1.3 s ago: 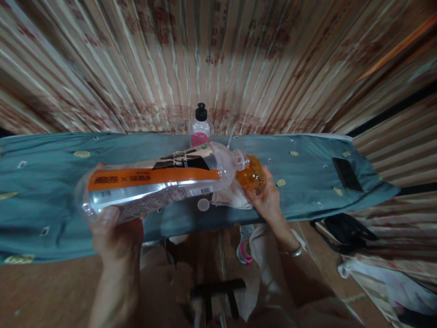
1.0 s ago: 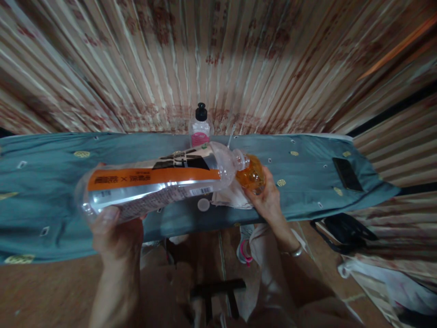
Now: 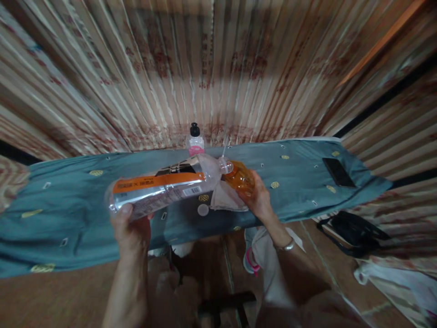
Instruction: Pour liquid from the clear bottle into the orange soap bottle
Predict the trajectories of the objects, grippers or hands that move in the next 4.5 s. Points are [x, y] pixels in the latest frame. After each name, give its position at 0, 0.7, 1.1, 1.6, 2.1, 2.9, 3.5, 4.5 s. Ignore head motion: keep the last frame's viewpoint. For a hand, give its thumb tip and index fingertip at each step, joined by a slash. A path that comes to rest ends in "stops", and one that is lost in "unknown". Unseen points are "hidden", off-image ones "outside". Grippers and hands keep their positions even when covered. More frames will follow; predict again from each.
large clear plastic bottle with orange label: [166, 187] [172, 185] stops
left hand: [132, 201]/[119, 181] [135, 200]/[129, 180] [135, 197]/[135, 181] [127, 198]/[130, 179] [127, 200]/[127, 189] [132, 199]/[129, 193] [137, 197]/[132, 188] [136, 199]/[127, 177]

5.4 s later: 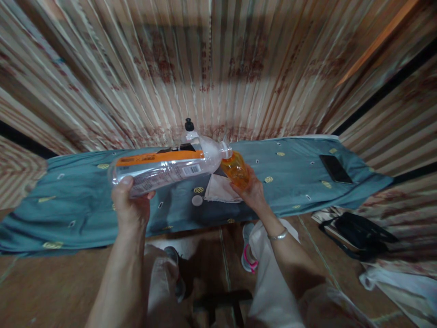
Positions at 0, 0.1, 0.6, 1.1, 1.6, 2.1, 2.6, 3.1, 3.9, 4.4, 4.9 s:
left hand: [133, 173]/[129, 155] [133, 173]/[128, 153] [133, 173]/[127, 155] [129, 176]/[123, 157] [128, 177]/[128, 160] [127, 177]/[126, 157] [126, 177]/[120, 154] [127, 177]/[121, 155] [124, 178]/[117, 153] stops

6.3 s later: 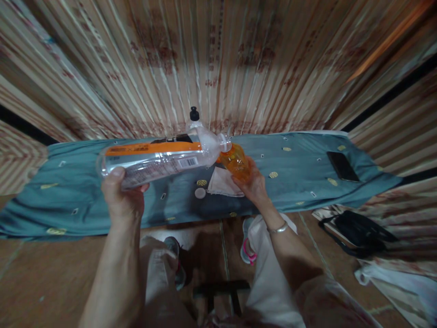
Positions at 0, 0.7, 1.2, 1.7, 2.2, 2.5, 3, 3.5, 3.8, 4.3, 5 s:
left hand: [124, 167]/[119, 144] [125, 167]/[119, 144] [125, 165]/[110, 140] [124, 166]/[123, 146] [124, 166]/[121, 147] [123, 165]/[118, 144] [123, 166]/[118, 145] [124, 166]/[122, 146] [123, 166]/[116, 141] [124, 166]/[114, 142] [124, 166]/[113, 139]

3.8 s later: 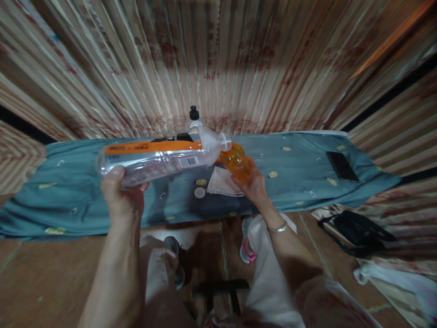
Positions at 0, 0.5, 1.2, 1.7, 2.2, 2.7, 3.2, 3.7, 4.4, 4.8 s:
left hand: [122, 165]/[116, 140] [124, 165]/[114, 141] [123, 165]/[112, 138] [123, 165]/[116, 142] [124, 164]/[116, 142] [123, 166]/[120, 143] [124, 166]/[123, 148] [124, 166]/[123, 149] [125, 166]/[119, 144] [124, 165]/[119, 146]

